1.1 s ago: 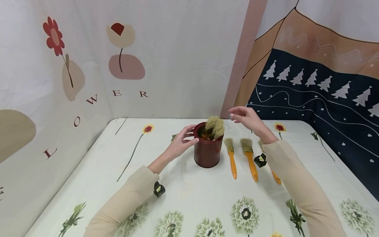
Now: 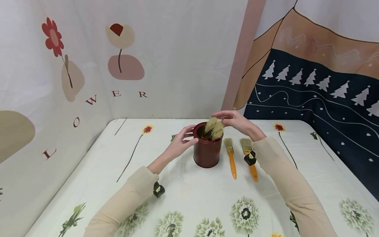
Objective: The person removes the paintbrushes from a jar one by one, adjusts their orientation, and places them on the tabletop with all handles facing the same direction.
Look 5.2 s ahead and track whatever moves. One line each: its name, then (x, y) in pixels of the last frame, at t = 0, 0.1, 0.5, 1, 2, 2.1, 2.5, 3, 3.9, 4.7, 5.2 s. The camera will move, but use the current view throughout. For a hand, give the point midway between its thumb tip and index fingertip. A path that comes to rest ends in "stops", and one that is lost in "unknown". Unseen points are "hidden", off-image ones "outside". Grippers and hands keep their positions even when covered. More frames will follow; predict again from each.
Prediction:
orange-handled paintbrush: (211, 126) (211, 126) (209, 127) (206, 129) (215, 117) (217, 116) (225, 112) (236, 106) (256, 117) (269, 133) (278, 141)
right hand: (212, 119) (211, 119) (210, 121) (206, 123) (218, 105) (220, 102) (233, 91) (248, 84) (261, 94) (271, 112) (276, 120)

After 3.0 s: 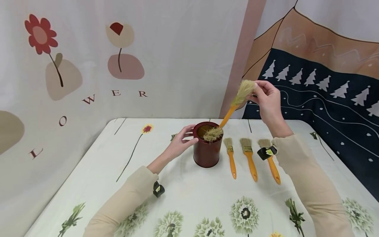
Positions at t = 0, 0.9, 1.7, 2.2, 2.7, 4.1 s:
orange-handled paintbrush: (236, 105) (256, 116) (269, 132) (278, 141) (286, 147) (287, 155)
right hand: (248, 83) (261, 94) (271, 112) (276, 120) (283, 126) (285, 138)

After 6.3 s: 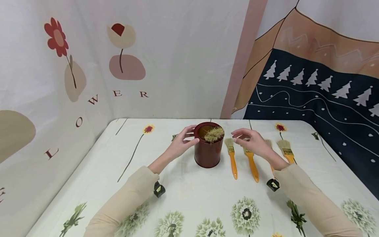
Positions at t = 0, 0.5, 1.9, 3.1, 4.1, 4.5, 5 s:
wide orange-handled paintbrush: (215, 134) (215, 134) (212, 128) (230, 110) (245, 112) (247, 117) (253, 120)
right hand: (228, 137) (221, 132) (213, 123) (240, 98) (254, 101) (255, 105) (261, 108)

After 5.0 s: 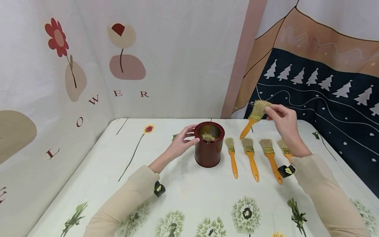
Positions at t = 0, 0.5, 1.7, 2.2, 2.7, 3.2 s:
wide orange-handled paintbrush: (253, 120) (261, 120) (284, 118) (295, 116) (306, 120) (313, 125)
right hand: (262, 108) (270, 109) (295, 106) (308, 105) (317, 105) (323, 109)

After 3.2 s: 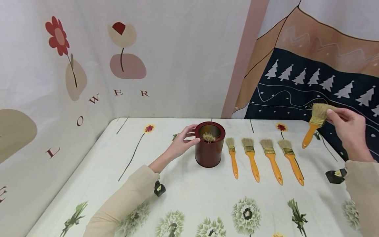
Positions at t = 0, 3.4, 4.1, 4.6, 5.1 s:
wide orange-handled paintbrush: (314, 125) (312, 161) stops
right hand: (325, 109) (296, 135) (264, 137) (247, 140) (235, 143)

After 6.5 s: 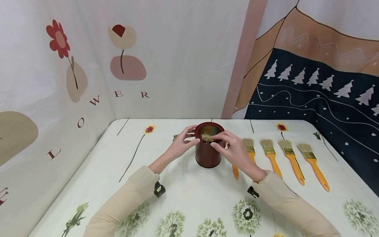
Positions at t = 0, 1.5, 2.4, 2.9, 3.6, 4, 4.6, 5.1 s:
orange-handled paintbrush: (207, 138) (218, 133) (237, 115) (257, 113) (281, 120) (292, 126) (312, 135) (330, 145)
right hand: (207, 142) (223, 125) (253, 102) (273, 98) (292, 102) (301, 106) (315, 113) (324, 124)

